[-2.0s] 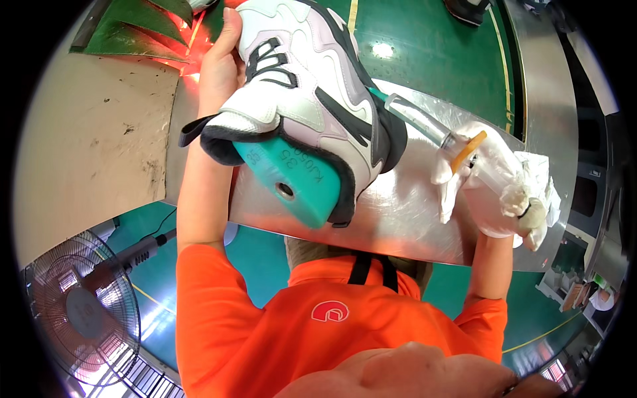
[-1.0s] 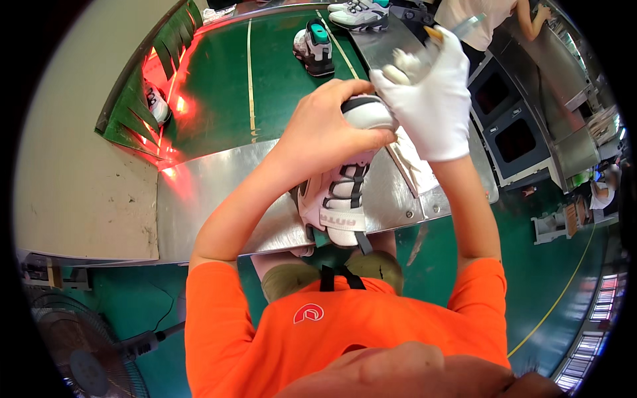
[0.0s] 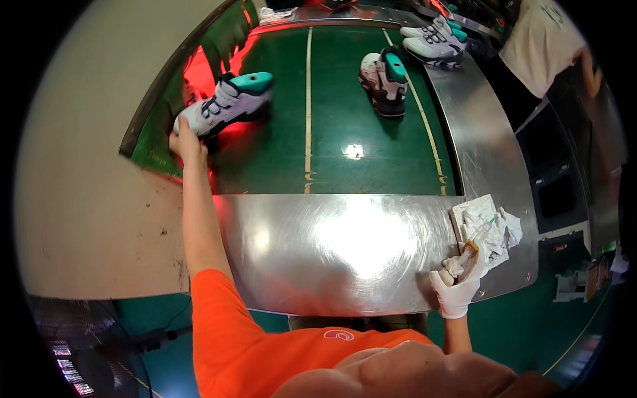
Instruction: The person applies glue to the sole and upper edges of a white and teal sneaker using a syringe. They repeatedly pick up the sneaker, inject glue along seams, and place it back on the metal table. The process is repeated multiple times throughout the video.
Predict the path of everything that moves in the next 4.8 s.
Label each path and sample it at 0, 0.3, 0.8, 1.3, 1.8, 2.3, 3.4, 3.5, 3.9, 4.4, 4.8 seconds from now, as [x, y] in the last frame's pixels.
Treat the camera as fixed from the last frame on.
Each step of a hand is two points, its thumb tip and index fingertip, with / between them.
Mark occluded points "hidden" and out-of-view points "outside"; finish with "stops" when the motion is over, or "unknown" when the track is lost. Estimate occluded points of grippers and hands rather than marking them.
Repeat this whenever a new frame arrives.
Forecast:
glue syringe with teal tip: [470, 249] [466, 249] [460, 249] [466, 247] [467, 251] [463, 250] [486, 284] [495, 277] [468, 270] [473, 268] [492, 299]
white and lilac sneaker on teal last: [225, 105] [224, 102] [273, 113] [260, 110] [239, 96] [231, 114] stops
white and lilac sneaker on teal last: [384, 82] [384, 82] [384, 82] [384, 82] [384, 82] [389, 85] [366, 270] [366, 269] [364, 268] [366, 272] [365, 273]
left hand: [182, 113]/[183, 114] [194, 124]/[184, 129] [401, 63]/[365, 44] [272, 138]/[261, 101] [236, 98]/[223, 85] [411, 57]/[376, 59] [343, 312]/[353, 313] [344, 312]/[355, 316] [356, 319]/[361, 317] [348, 316]/[366, 320] [344, 315]/[361, 316]
right hand: [431, 273]/[470, 243] [431, 278]/[469, 243] [425, 281]/[458, 245] [434, 278]/[470, 241] [433, 282]/[469, 246] [427, 278]/[463, 244] [473, 326]/[490, 271] [477, 324]/[490, 269] [500, 326]/[469, 254] [455, 308]/[479, 258] [500, 340]/[496, 291]

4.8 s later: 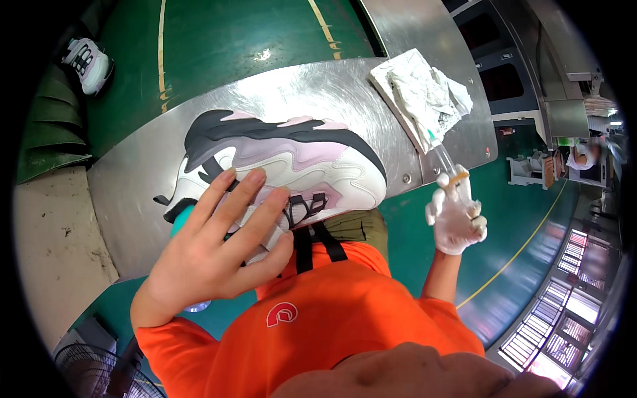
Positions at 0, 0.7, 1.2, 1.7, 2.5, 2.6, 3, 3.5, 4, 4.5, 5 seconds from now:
glue syringe with teal tip: [454, 175] [430, 147] [354, 141] [357, 136] [375, 131] [382, 131] [403, 135] [427, 148] [428, 164] [423, 182] [428, 189]
white and lilac sneaker on teal last: [274, 174] [269, 167] [264, 168] [266, 165] [270, 161] [270, 161] [269, 162] [284, 160] [310, 170] [324, 176] [324, 180]
left hand: [257, 239]/[275, 235] [276, 236]/[277, 235] [282, 234]/[279, 233] [287, 233]/[282, 232] [284, 235]/[285, 229] [280, 233]/[285, 228] [270, 228]/[285, 219] [263, 233]/[281, 210] [293, 243]/[296, 229] [296, 243]/[305, 232] [300, 245]/[309, 231]
right hand: [478, 228]/[455, 165] [487, 211]/[420, 133] [455, 164]/[350, 129] [468, 170]/[344, 124] [515, 186]/[372, 109] [519, 188]/[379, 107] [514, 192]/[398, 116] [516, 191]/[420, 138] [482, 189]/[414, 154] [479, 218]/[419, 170] [480, 224]/[417, 176]

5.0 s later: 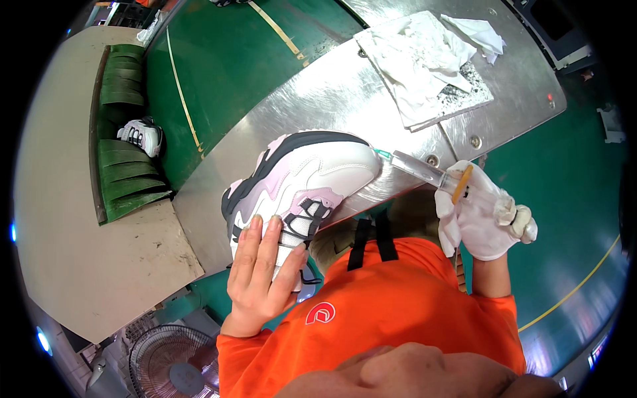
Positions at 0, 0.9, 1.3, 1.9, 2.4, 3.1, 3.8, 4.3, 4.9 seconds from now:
glue syringe with teal tip: [450, 183] [417, 192] [397, 194] [387, 188] [176, 198] [280, 92] [279, 164] [280, 162] [307, 124]
white and lilac sneaker on teal last: [295, 197] [282, 163] [273, 138] [240, 169] [185, 190] [235, 192] [244, 204] [246, 203] [248, 199]
left hand: [297, 254]/[297, 243] [245, 235]/[255, 188] [208, 212]/[244, 142] [275, 136]/[296, 102] [123, 187]/[132, 144] [225, 259]/[219, 257] [223, 206]/[208, 193] stops
right hand: [534, 231]/[438, 165] [432, 275]/[411, 196] [412, 267]/[386, 206] [440, 293]/[378, 193] [200, 235]/[183, 191] [317, 183]/[292, 59] [287, 224]/[261, 175] [290, 224]/[263, 181] [300, 181]/[295, 145]

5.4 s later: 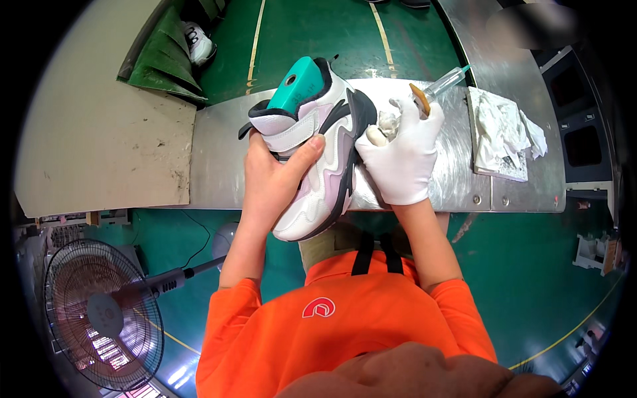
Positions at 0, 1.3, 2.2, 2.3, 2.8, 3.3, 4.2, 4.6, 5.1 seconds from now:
glue syringe with teal tip: [423, 99] [458, 93] [437, 102] [441, 102] [442, 104] [479, 114] [502, 165] [496, 167] [491, 142]
white and lilac sneaker on teal last: [312, 147] [327, 137] [328, 129] [331, 128] [336, 126] [321, 109] [222, 46] [206, 49] [206, 49]
left hand: [315, 141]/[289, 117] [343, 152]/[292, 120] [334, 138]/[281, 111] [337, 136]/[283, 107] [343, 133]/[290, 108] [304, 89]/[281, 81] [223, 8]/[210, 14] outside [347, 27]/outside
right hand: [378, 129]/[397, 101] [398, 117]/[424, 89] [382, 111]/[413, 94] [384, 110]/[416, 94] [386, 110]/[419, 94] [421, 126]/[461, 104] [464, 177]/[504, 163] [458, 183]/[498, 163] [458, 160]/[491, 139]

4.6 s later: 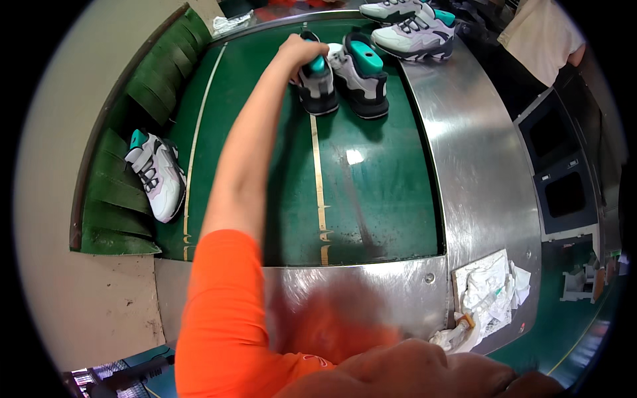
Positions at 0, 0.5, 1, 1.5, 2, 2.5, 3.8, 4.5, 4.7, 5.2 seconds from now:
glue syringe with teal tip: [466, 320] [463, 304] [486, 339] [450, 356] [374, 369] [377, 369] [414, 377] [437, 376] stops
white and lilac sneaker on teal last: [314, 76] [320, 243] [318, 316] [336, 311] [340, 314] [339, 317] [321, 331] [327, 363] stops
left hand: [327, 54]/[308, 54] [291, 246]/[304, 188] [274, 394]/[301, 391] [287, 385]/[302, 396] [295, 395]/outside [293, 394]/outside [295, 388]/[304, 392] [268, 377]/[297, 375] [281, 385]/[297, 384] [300, 396]/outside
right hand: [423, 343]/[470, 313] [424, 328]/[465, 295] [454, 376]/[489, 326] outside/[461, 331] outside/[372, 353] outside/[374, 351] outside/[417, 358] outside/[436, 359] outside/[437, 357] outside/[428, 363]

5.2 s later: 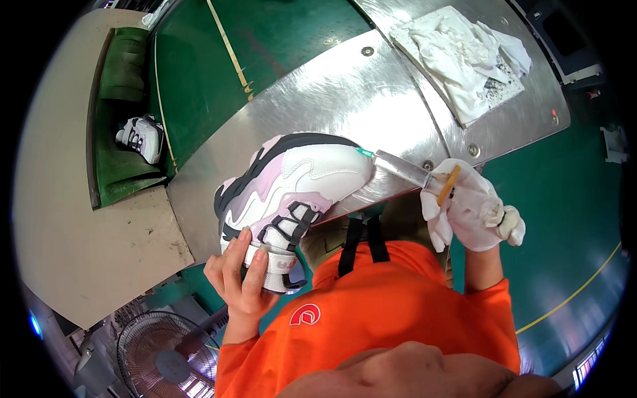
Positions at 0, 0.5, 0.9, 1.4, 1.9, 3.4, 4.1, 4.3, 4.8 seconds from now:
glue syringe with teal tip: [436, 183] [440, 197] [433, 216] [403, 211] [383, 210] [163, 156] [436, 100] [444, 105] [442, 103]
white and lilac sneaker on teal last: [287, 202] [287, 200] [287, 199] [288, 174] [279, 153] [184, 188] [158, 112] [156, 99] [152, 99]
white and lilac sneaker on teal last: [218, 10] [218, 10] [218, 10] [218, 10] [218, 10] [218, 10] [218, 10] [218, 10] [187, 19]
left hand: [286, 259]/[258, 249] [285, 255]/[264, 250] [277, 258]/[269, 245] [255, 238]/[236, 192] [212, 217]/[242, 126] [137, 162]/[149, 136] [154, 133]/[161, 143] [159, 110]/[148, 120] [207, 15]/[188, 21]
right hand: [518, 240]/[423, 170] [518, 263]/[432, 179] [464, 289]/[422, 197] [407, 287]/[389, 210] [386, 270]/[374, 213] [179, 203]/[167, 130] [403, 153]/[433, 87] [405, 164]/[449, 93] [401, 155]/[444, 89]

